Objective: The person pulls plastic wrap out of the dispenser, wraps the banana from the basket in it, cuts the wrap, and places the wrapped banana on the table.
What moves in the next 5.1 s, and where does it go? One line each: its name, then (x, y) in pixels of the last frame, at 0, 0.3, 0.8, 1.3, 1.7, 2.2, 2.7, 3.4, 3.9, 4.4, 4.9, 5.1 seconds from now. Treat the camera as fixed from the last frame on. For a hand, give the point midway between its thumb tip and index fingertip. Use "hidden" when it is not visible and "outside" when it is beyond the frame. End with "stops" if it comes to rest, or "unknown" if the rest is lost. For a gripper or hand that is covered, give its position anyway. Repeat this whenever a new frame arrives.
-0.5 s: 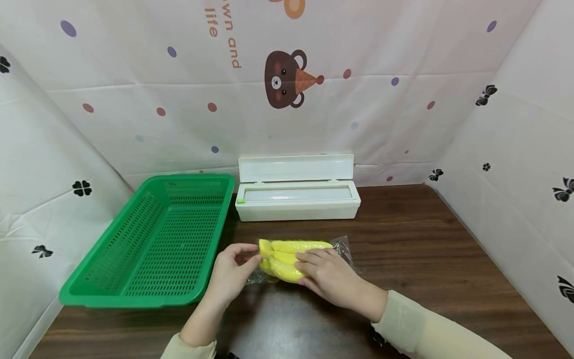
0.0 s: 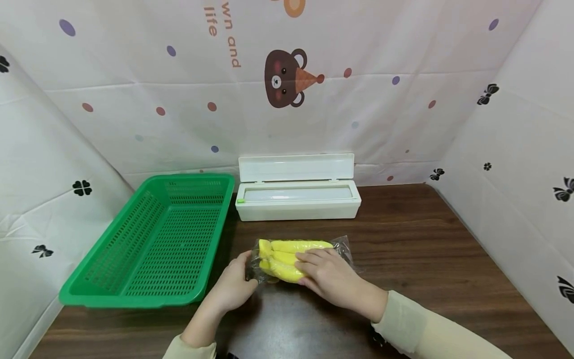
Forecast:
left hand: (253, 267) (251, 282) (248, 272) (259, 261) (250, 254) (259, 261) (258, 254) (262, 251) (266, 259) (271, 259) (268, 263) (270, 258)

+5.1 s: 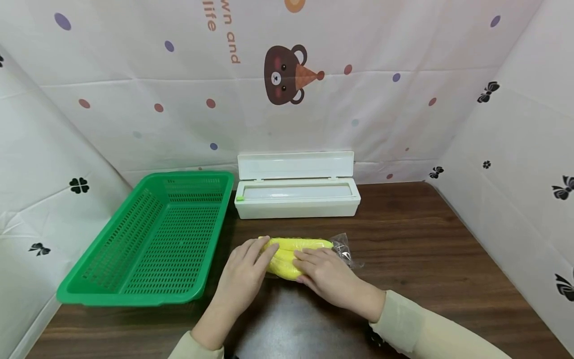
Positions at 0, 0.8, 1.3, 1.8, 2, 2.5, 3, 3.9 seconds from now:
right hand: (295, 274) (299, 274) (314, 253) (342, 236) (338, 239) (336, 250) stops

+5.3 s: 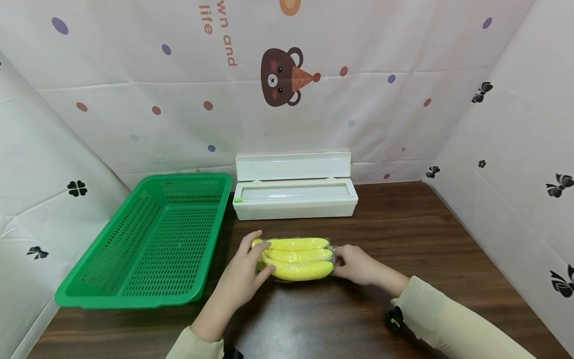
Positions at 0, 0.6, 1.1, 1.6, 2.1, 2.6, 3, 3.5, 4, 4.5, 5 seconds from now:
left hand: (273, 258) (274, 262) (275, 262) (276, 260) (273, 248) (259, 255) (261, 258) (256, 249) (252, 248) (255, 241) (266, 247)
right hand: (334, 273) (330, 260) (328, 253) (332, 251) (324, 256) stops

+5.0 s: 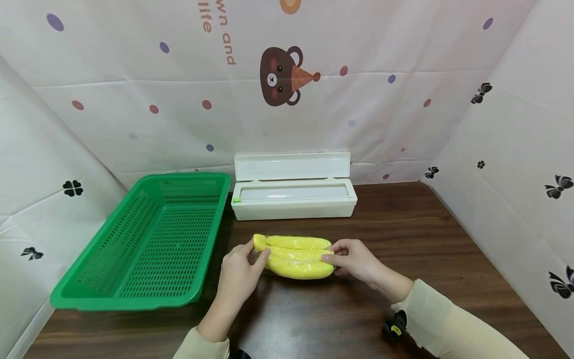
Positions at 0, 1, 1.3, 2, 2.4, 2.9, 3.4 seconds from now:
yellow banana bunch in plastic wrap: (296, 256) (295, 256) (295, 255) (295, 256) (295, 254) (304, 249) (307, 248)
left hand: (265, 248) (270, 253) (274, 254) (264, 243) (265, 243) (274, 239) (278, 239)
right hand: (325, 258) (322, 248) (322, 247) (323, 246) (325, 246) (335, 240) (339, 239)

